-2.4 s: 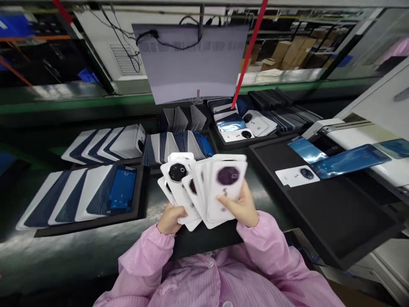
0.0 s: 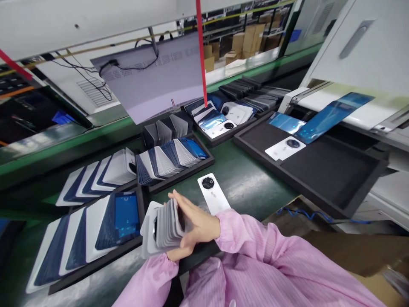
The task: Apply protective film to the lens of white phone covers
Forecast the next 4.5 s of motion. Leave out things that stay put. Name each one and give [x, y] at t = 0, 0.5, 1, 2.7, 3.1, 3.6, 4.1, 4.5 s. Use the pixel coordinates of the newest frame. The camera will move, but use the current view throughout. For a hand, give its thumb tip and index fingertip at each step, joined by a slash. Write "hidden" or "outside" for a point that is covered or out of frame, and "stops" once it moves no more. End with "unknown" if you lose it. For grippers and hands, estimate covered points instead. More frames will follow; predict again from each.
large stack of white phone covers with blue backs: [165, 229] [153, 225] [157, 224] [195, 186] [191, 193] [182, 183] [198, 183] [194, 192]
single white phone cover: [213, 194] [235, 188] [215, 142] hidden hidden hidden hidden hidden
right hand: [178, 246]/[177, 187] [231, 199]/[227, 183] [204, 131]/[205, 141] [196, 206]/[186, 187] [203, 210]/[189, 175] [193, 207]/[192, 172] [198, 183]/[196, 175] [197, 196]/[195, 178]

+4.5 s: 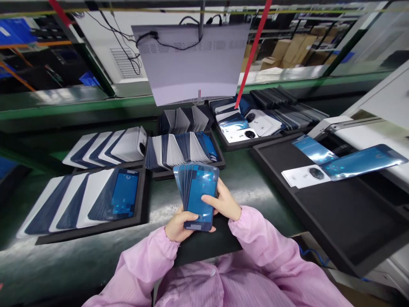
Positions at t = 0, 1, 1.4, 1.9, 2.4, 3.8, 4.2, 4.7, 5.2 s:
large stack of white phone covers with blue backs: [198, 195] [183, 188] [179, 186] [179, 186] [179, 186] [183, 183] [183, 182] [184, 182] [188, 181]
left hand: [200, 215]/[203, 193] [190, 206]/[191, 189] [190, 203]/[188, 187] [188, 203]/[186, 188] [189, 204]/[187, 188] [186, 202]/[183, 186] [183, 199]/[181, 186] stops
right hand: [200, 201]/[202, 180] [200, 197]/[199, 190] [203, 196]/[202, 190] [204, 195]/[203, 189] [205, 195]/[202, 188] [211, 186]/[210, 177] [212, 185]/[212, 173] stops

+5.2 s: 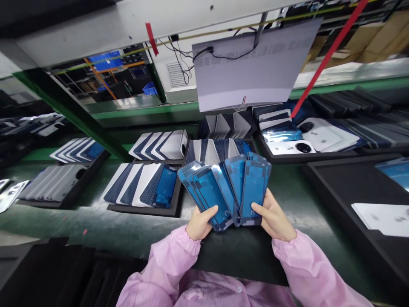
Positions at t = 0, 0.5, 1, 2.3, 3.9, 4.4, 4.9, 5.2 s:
large stack of white phone covers with blue backs: [224, 191] [222, 192] [222, 189] [223, 193] [229, 192] [226, 200] [233, 210] [234, 209]
left hand: [219, 207]/[215, 193] [216, 206]/[213, 195] [216, 204]/[212, 192] [216, 204]/[216, 193] [211, 203]/[219, 200] [231, 222]/[231, 211] [238, 234]/[233, 212] [232, 229]/[227, 210]
right hand: [250, 202]/[252, 184] [250, 203]/[250, 185] [250, 202]/[253, 183] [244, 208]/[246, 185] [246, 206]/[250, 184] [234, 221]/[248, 186] [237, 231]/[243, 194] [245, 223]/[249, 203]

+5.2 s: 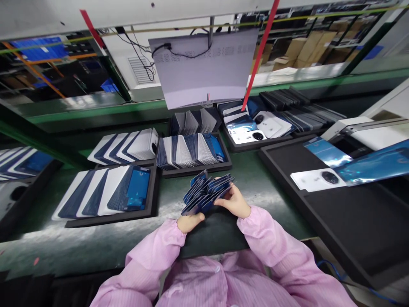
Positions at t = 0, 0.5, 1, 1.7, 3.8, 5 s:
large stack of white phone covers with blue backs: [206, 194] [204, 193] [205, 192] [186, 196] [202, 204] [227, 202]
small bunch of blue-backed phone covers: hidden hidden hidden [300, 184] [255, 175] [255, 175]
left hand: [205, 211]/[201, 196] [198, 203]/[197, 193] [195, 198]/[196, 188] [173, 191]/[181, 183] [194, 200]/[201, 196] [231, 227]/[210, 181]
right hand: [214, 202]/[217, 185] [211, 207]/[216, 187] [220, 192]/[226, 182] [281, 184]/[290, 180] [222, 199]/[222, 199] [222, 228]/[235, 172]

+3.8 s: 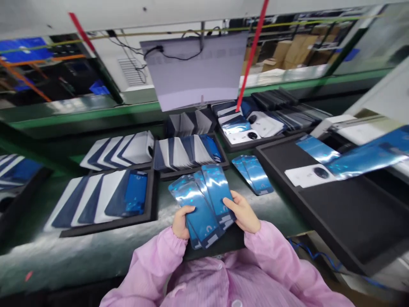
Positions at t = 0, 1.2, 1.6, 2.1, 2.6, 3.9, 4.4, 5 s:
large stack of white phone covers with blue backs: [203, 205] [228, 201] [218, 201] [212, 186] [214, 206] [211, 208] [211, 209] [207, 208]
single white phone cover: hidden hidden hidden hidden [218, 200] [209, 199] [210, 199] [205, 199]
left hand: [194, 201]/[201, 197] [232, 226]/[210, 181] [231, 215]/[220, 185] [225, 210]/[206, 182] [209, 210]/[224, 206] [209, 203]/[204, 194] [212, 208]/[204, 193] [203, 199]/[202, 194]
right hand: [222, 199]/[222, 198] [225, 227]/[235, 172] [212, 229]/[218, 180] [209, 191]/[221, 169] [214, 192]/[216, 175] [215, 189]/[213, 186] [215, 190]/[216, 188] [208, 205]/[205, 208]

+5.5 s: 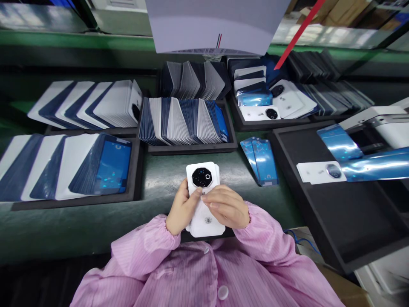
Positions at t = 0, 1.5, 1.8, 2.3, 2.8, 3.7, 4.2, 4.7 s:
single white phone cover: [206, 200] [208, 205] [255, 171] [217, 175] stops
left hand: [201, 186]/[200, 180] [204, 187]/[202, 180] [196, 183]/[196, 177] [199, 185]/[196, 177] [204, 192]/[199, 176] [198, 183]/[193, 174] stops
right hand: [210, 208]/[208, 208] [209, 186]/[217, 160] [259, 163]/[284, 148] [219, 173]/[222, 164] [211, 175]/[215, 173] [206, 209]/[200, 210] [207, 211]/[201, 212] [206, 212]/[202, 214]

